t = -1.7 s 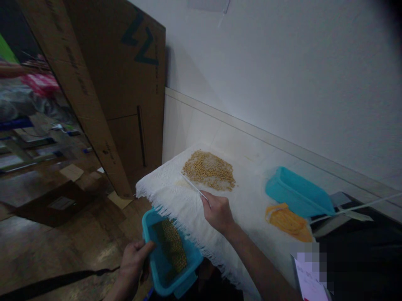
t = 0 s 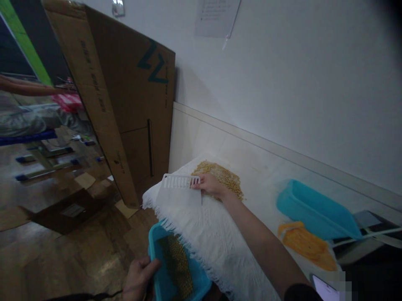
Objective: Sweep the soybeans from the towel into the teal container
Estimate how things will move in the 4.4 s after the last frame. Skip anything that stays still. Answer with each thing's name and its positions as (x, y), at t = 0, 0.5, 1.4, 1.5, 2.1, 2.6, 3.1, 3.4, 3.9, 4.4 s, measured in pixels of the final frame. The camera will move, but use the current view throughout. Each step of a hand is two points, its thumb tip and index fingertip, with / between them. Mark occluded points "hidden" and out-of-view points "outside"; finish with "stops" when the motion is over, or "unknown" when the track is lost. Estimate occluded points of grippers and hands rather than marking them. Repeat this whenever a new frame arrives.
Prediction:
white slotted plastic scraper: (180, 190) (195, 177) (197, 202) (190, 202) (196, 182) (183, 187) (209, 185) (221, 187) (239, 186) (209, 181)
teal container with soybeans: (178, 266) (177, 266) (176, 270) (176, 270) (177, 269) (178, 269) (178, 270) (179, 270) (181, 272) (182, 273)
left hand: (163, 255)/(156, 280) (162, 255)/(155, 279) (162, 256)/(153, 278) (162, 255)/(153, 278) (165, 255)/(155, 278) (165, 254)/(154, 279) (166, 256)/(156, 279) (167, 257)/(157, 279) (169, 259)/(159, 281) (170, 260)/(159, 281)
right hand: (191, 186)/(192, 186) (204, 182)/(203, 182) (205, 215)/(200, 209) (201, 215)/(196, 209) (204, 192)/(202, 194) (195, 201)/(191, 199) (219, 189)/(216, 190) (233, 190)/(231, 189) (252, 190)/(251, 189) (217, 187)/(216, 187)

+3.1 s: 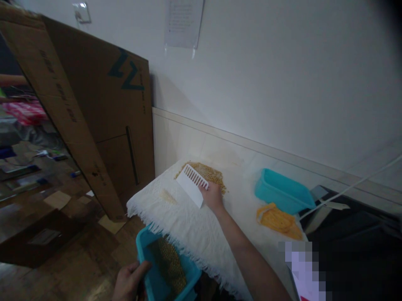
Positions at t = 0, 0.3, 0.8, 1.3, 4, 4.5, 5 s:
white slotted plastic scraper: (192, 184) (204, 184) (219, 181) (191, 180) (223, 167) (228, 177) (235, 185)
teal container with soybeans: (167, 268) (168, 268) (170, 270) (172, 271) hidden hidden (186, 285)
right hand: (201, 186)/(199, 188) (214, 185)/(213, 185) (230, 183)/(230, 182) (199, 184)/(198, 184) (232, 169)/(231, 167) (234, 185)/(231, 184) (240, 193)/(238, 191)

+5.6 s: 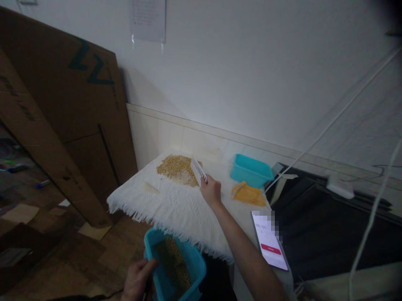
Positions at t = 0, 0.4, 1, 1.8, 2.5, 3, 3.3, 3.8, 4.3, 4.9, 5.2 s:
white slotted plastic scraper: (199, 171) (203, 175) (196, 175) (191, 183) (193, 191) (191, 192) (188, 193) (195, 197) (210, 191) (213, 200) (208, 209)
right hand: (204, 177)/(202, 177) (210, 184)/(208, 182) (206, 182)/(204, 179) (201, 188)/(198, 184) (201, 194)/(196, 190) (200, 196)/(195, 192) (198, 196)/(193, 193) (206, 202)/(200, 198) (221, 198)/(216, 194) (223, 210)/(219, 205) (220, 218)/(214, 213)

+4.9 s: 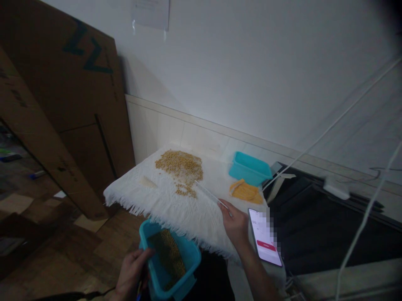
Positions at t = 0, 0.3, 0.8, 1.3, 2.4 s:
white slotted plastic scraper: (212, 196) (206, 205) (210, 206) (220, 209) (212, 210)
right hand: (221, 207)/(217, 201) (218, 214)/(212, 209) (221, 222)/(217, 214) (232, 210)/(237, 203) (225, 211)/(229, 203)

